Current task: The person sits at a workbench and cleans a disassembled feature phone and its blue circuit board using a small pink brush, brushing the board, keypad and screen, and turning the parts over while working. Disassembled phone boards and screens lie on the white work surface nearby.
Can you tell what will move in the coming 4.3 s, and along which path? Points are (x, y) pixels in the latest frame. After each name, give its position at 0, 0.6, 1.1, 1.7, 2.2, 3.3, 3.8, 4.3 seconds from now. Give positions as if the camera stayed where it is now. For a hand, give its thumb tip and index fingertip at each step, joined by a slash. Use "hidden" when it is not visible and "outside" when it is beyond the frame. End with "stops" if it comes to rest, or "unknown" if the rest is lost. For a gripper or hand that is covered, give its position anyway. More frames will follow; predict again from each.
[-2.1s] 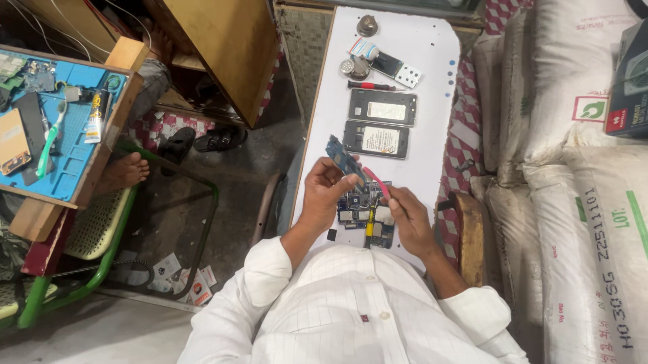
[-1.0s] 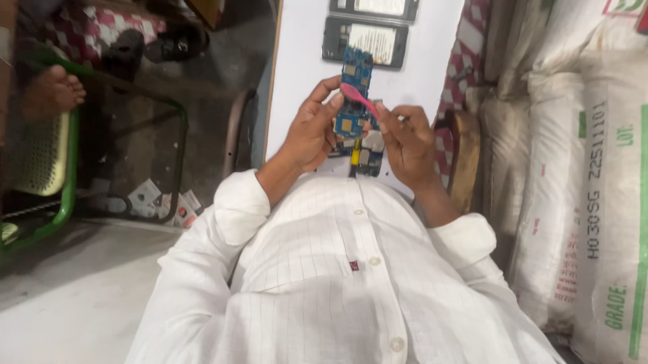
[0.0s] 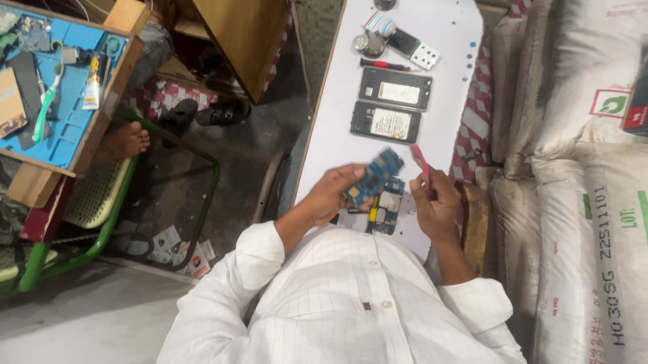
blue feature phone circuit board with screen: (373, 177) (381, 188) (380, 194) (373, 209) (375, 208) (383, 201) (387, 195) (391, 193)
pink toothbrush: (423, 167) (419, 179) (407, 188) (393, 199) (395, 197) (403, 189) (408, 184) (413, 181)
left hand: (362, 170)/(377, 169) (367, 184)/(369, 164) (376, 194)/(381, 170) (374, 184)/(373, 181) (377, 183)/(372, 184) (379, 183)/(383, 180) (324, 116)/(321, 93) unknown
right hand: (411, 181)/(417, 164) (398, 198)/(398, 191) (389, 204)/(384, 198) (378, 217)/(376, 214) (379, 212)/(375, 204) (384, 205)/(378, 196) (388, 200)/(383, 191) (392, 196)/(390, 188)

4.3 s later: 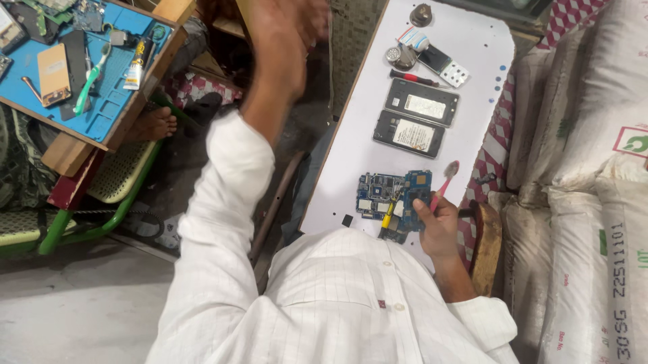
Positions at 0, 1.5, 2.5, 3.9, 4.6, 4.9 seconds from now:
blue feature phone circuit board with screen: (416, 200) (407, 191) (396, 208) (382, 156) (390, 161) (409, 188)
pink toothbrush: (440, 190) (430, 203) (448, 191) (452, 193) stops
right hand: (417, 203)/(415, 195) (408, 199)/(416, 193) (421, 193)/(423, 187) (425, 196)/(422, 192) (423, 196)/(422, 190) (427, 196)/(426, 188)

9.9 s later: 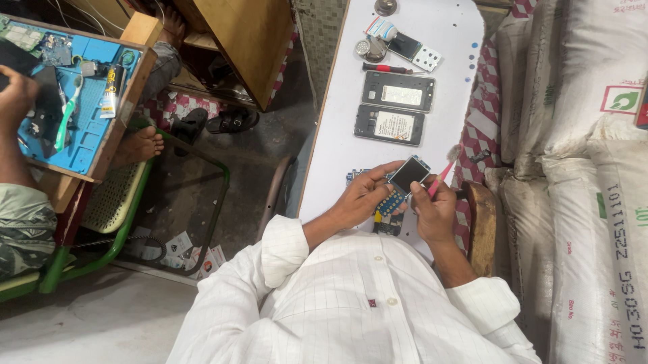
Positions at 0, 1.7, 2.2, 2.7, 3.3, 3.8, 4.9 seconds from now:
blue feature phone circuit board with screen: (402, 185) (391, 193) (388, 185) (400, 179) (387, 178) (383, 174) (388, 169)
pink toothbrush: (441, 176) (429, 185) (426, 180) (436, 179) (383, 223) (420, 191) (432, 188)
right hand: (415, 186)/(415, 182) (397, 198)/(404, 176) (394, 192)/(400, 172) (404, 184)/(414, 166) (390, 197)/(394, 189) (396, 190)/(411, 163) (399, 198)/(397, 197)

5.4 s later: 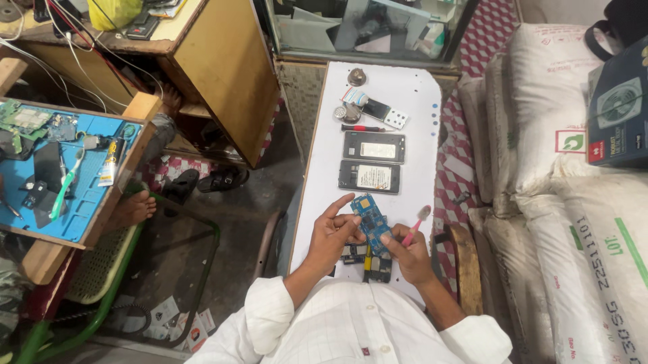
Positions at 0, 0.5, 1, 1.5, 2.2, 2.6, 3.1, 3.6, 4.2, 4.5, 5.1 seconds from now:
left hand: (358, 220)/(354, 197) (356, 221)/(354, 199) (353, 220)/(354, 201) (351, 217)/(353, 201) (353, 220)/(351, 201) (357, 222)/(351, 201) (357, 223)/(351, 202) (353, 220)/(342, 205) (351, 217)/(348, 212) (355, 221)/(355, 223) (366, 235)/(362, 234)
right hand: (384, 239)/(389, 248) (383, 241)/(391, 250) (380, 244)/(384, 251) (378, 244)/(379, 249) (378, 243)/(383, 251) (381, 240)/(387, 250) (380, 242)/(384, 249) (382, 238)/(381, 234) (386, 232)/(387, 223) (389, 228)/(395, 216) (396, 221)/(401, 217)

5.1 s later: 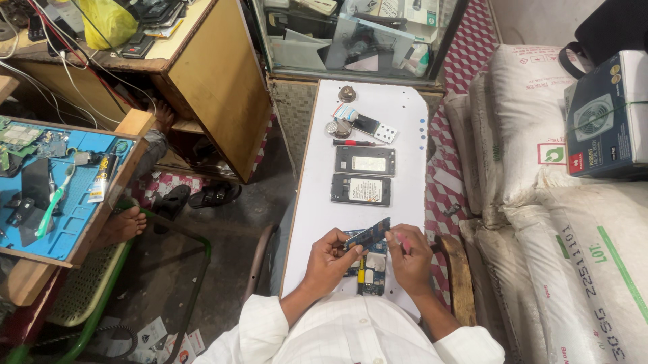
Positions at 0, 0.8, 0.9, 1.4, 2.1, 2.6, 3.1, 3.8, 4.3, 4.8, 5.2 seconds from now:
blue feature phone circuit board with screen: (367, 235) (366, 238) (366, 238) (365, 238) (367, 241) (330, 209) (344, 219) (370, 246) stops
pink toothbrush: (405, 246) (405, 246) (404, 246) (401, 246) (399, 247) (413, 254) (419, 257) (397, 249) (394, 245) (398, 247) (401, 246)
left hand: (359, 249)/(354, 248) (360, 251)/(355, 252) (361, 252)/(356, 252) (360, 252)/(355, 252) (361, 254)/(356, 255) (319, 217)/(316, 217) (331, 225)/(329, 223) (365, 260)/(359, 256) (367, 267)/(362, 261) (363, 262)/(357, 259) (364, 261)/(357, 260)
right hand: (388, 234)/(393, 231) (389, 238)/(391, 233) (389, 238)/(391, 232) (389, 241)/(389, 232) (388, 244)/(389, 235) (389, 244)/(389, 239) (390, 246)/(395, 233) (381, 243)/(386, 238) (381, 242)/(387, 237) (380, 243)/(381, 239) (379, 243)/(381, 238)

